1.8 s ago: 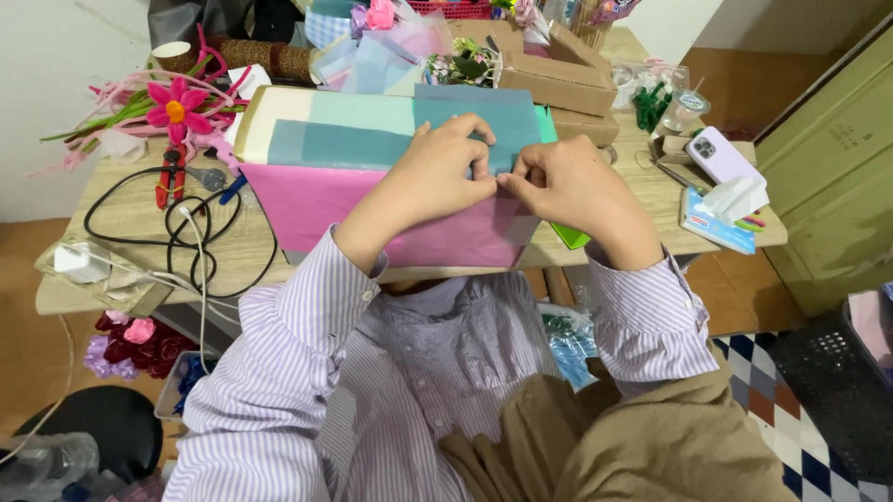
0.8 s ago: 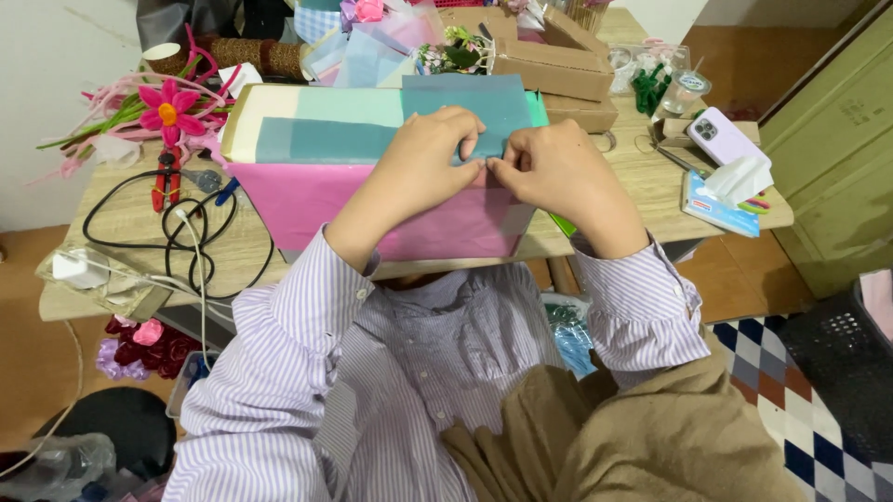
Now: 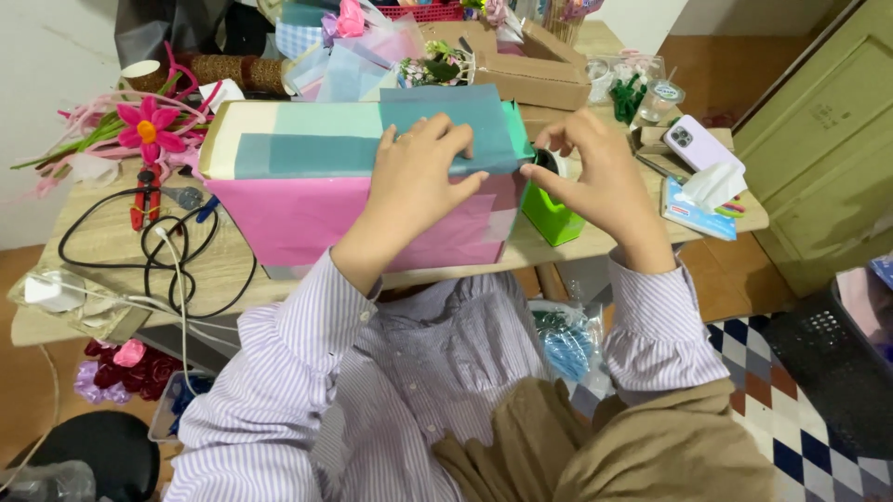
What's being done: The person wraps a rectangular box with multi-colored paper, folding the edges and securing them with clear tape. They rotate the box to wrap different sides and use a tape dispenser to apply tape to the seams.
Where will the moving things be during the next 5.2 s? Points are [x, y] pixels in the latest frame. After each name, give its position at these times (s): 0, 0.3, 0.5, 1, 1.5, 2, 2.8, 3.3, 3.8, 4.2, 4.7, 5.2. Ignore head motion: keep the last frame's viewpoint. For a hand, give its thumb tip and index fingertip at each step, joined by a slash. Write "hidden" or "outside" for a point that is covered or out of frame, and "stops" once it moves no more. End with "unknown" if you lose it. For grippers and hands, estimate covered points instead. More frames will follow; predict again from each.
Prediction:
box wrapped in multi-colored paper: [367, 181] [364, 179] [367, 180] [366, 186] [360, 195] [361, 198] [364, 196] [365, 199] [367, 196] [372, 192] stops
strip of clear tape: hidden hidden hidden hidden hidden hidden [567, 239] [569, 253] [581, 197] [534, 165] [526, 147] [532, 142]
left hand: [478, 178]/[464, 160] [484, 170]/[467, 153] [409, 182]/[412, 154] [500, 181]/[467, 134] [498, 136]/[491, 110] [496, 148]/[503, 131] [495, 144]/[501, 131] [491, 143]/[504, 133] [490, 151]/[489, 131] [505, 143]/[518, 142] [522, 127]/[530, 134] [525, 125]/[531, 125]
right hand: [527, 171]/[542, 147] [557, 184]/[562, 158] [604, 196]/[611, 176] [552, 215]/[585, 179] [569, 199]/[568, 206] [572, 196]/[572, 209] [571, 241]/[562, 254] [576, 257]/[566, 267] [609, 187]/[595, 197] [557, 158]/[549, 172] [537, 156]/[528, 173] [544, 170]/[536, 159]

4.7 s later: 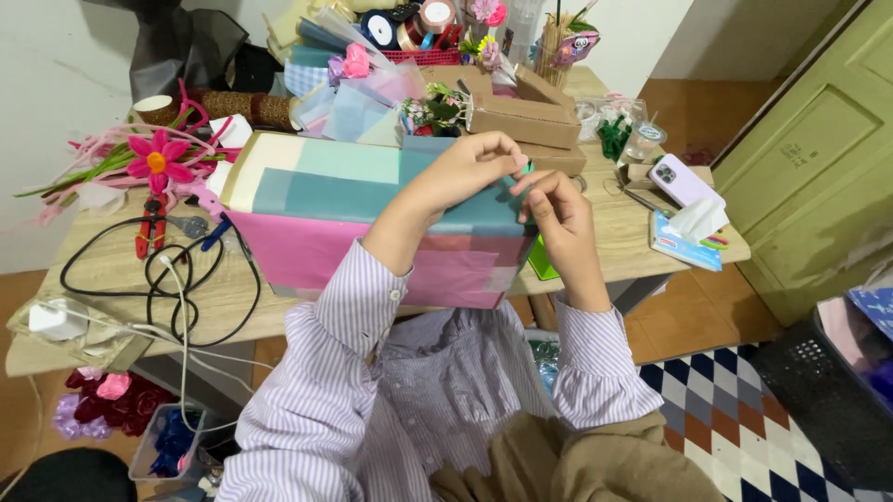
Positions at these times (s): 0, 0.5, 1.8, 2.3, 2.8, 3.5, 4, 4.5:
left hand: [519, 160]/[526, 166] [521, 159]/[526, 158] [516, 163]/[517, 166] [516, 169]/[502, 154] [522, 191]/[520, 162] [488, 214]/[491, 189] [353, 154]/[335, 142] [432, 232]/[402, 135]
right hand: [533, 187]/[525, 202] [539, 199]/[531, 189] [521, 205]/[540, 182] [521, 210]/[535, 193] [533, 212]/[552, 197] [574, 265]/[587, 251] [503, 266]/[555, 175] [514, 276]/[555, 164]

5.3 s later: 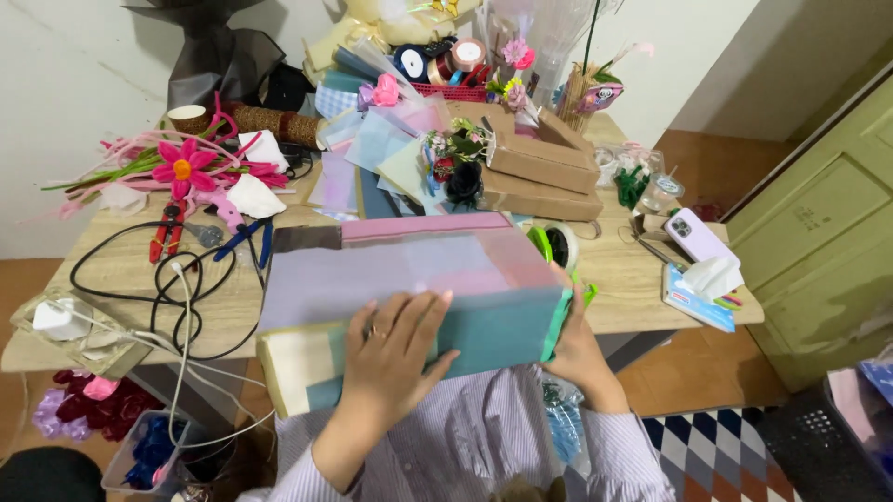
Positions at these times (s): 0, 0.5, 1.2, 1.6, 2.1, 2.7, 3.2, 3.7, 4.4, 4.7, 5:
box wrapped in multi-colored paper: [413, 307] [410, 304] [408, 275] [402, 270] stops
strip of clear tape: hidden hidden hidden hidden hidden hidden hidden hidden [584, 278] [581, 296] [577, 303]
left hand: [454, 345]/[443, 296] [303, 357]/[266, 324] [287, 315]/[270, 286] [453, 335]/[435, 296] [443, 300]/[426, 309] [478, 338]/[496, 315] [468, 325]/[472, 301] [465, 324]/[472, 301] [456, 324]/[472, 301] stops
right hand: [515, 351]/[584, 281] [568, 321]/[541, 294] [538, 248]/[530, 256] [501, 318]/[508, 299] [502, 297]/[513, 298] [506, 295]/[522, 298] [504, 294]/[517, 299] [589, 264]/[577, 275] [596, 274]/[592, 291] [590, 302]/[583, 322] [580, 306]/[568, 324]

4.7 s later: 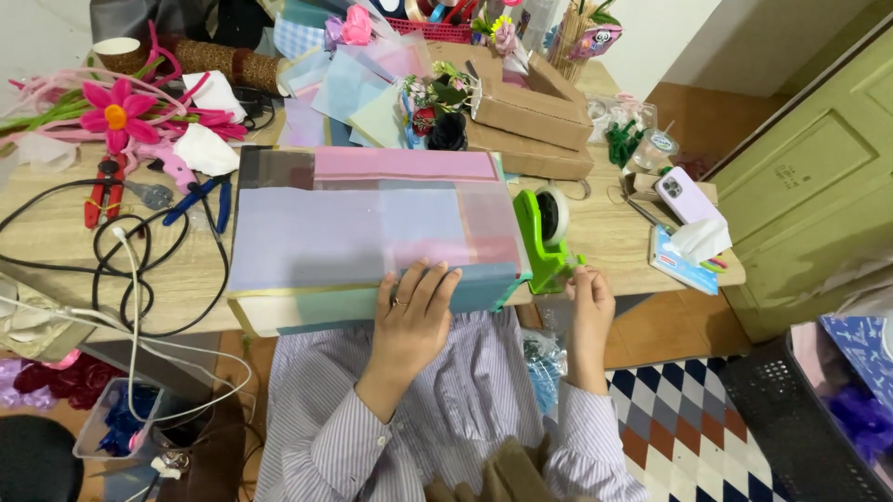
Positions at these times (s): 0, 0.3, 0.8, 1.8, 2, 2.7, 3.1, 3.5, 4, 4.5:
right hand: [581, 269]/[574, 289] [570, 272]/[556, 290] stops

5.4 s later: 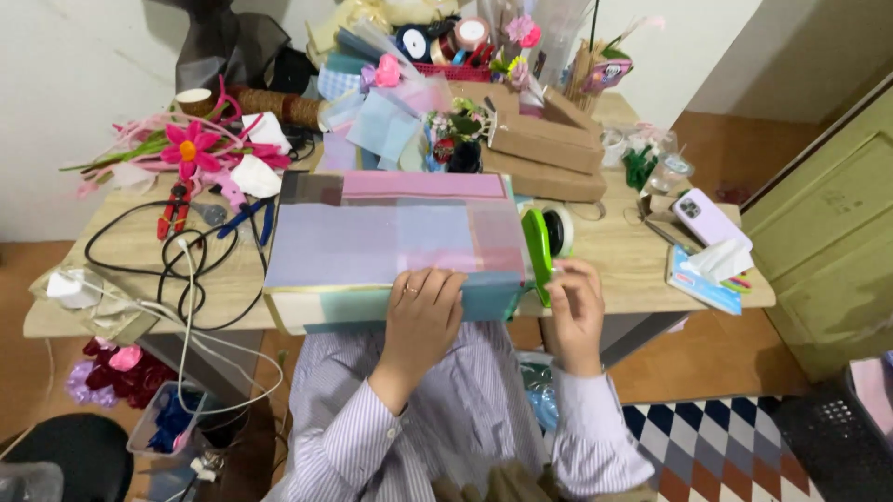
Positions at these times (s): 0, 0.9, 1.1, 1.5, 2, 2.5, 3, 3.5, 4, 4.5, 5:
strip of clear tape: [550, 273] [473, 259] [471, 258] [476, 254] [476, 261] [469, 261] [467, 265] [469, 252] [470, 243] [464, 249] [470, 266]
left hand: [462, 293]/[466, 273] [473, 263]/[472, 260] [468, 261]/[465, 262] [472, 295]/[465, 241] [466, 290]/[462, 266] [462, 270]/[459, 264] [468, 272]/[460, 270] [462, 258]/[455, 266] [457, 245]/[455, 249] [450, 246]/[446, 258] [458, 269]/[442, 275]
right hand: [553, 284]/[547, 286] [484, 270]/[485, 281] [479, 265]/[481, 274] [486, 256]/[486, 256] [496, 253]/[489, 269] [475, 261]/[478, 274] [468, 264]/[474, 276] [482, 231]/[472, 262] [502, 230]/[488, 197] [480, 246]/[479, 250] [482, 269]/[487, 269]

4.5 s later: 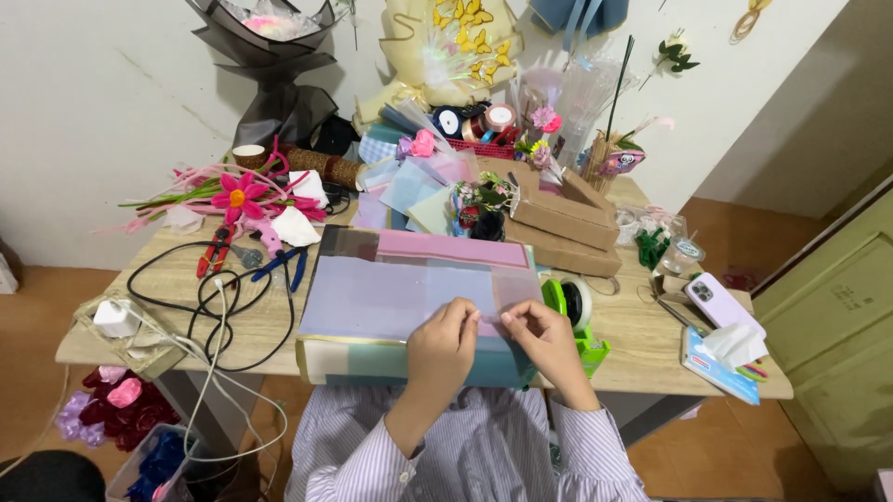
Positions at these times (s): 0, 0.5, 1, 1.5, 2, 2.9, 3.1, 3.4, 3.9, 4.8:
strip of clear tape: [490, 318] [493, 334] [491, 336] [502, 337] hidden hidden hidden hidden hidden hidden
left hand: [477, 314]/[473, 325] [481, 336]/[466, 341] [478, 338]/[467, 341] [471, 335]/[486, 341] [491, 351]/[504, 342] [332, 374]/[300, 342] [348, 380]/[321, 351] [360, 374]/[333, 351] [466, 380]/[479, 330] [330, 372]/[306, 342]
right hand: [504, 316]/[503, 319] [505, 338]/[510, 340] [500, 340]/[511, 342] [512, 339]/[528, 330] [502, 350]/[510, 340] [524, 376]/[554, 351] [545, 353]/[566, 337] [579, 368]/[588, 346] [600, 357]/[604, 338] [528, 383]/[557, 356]

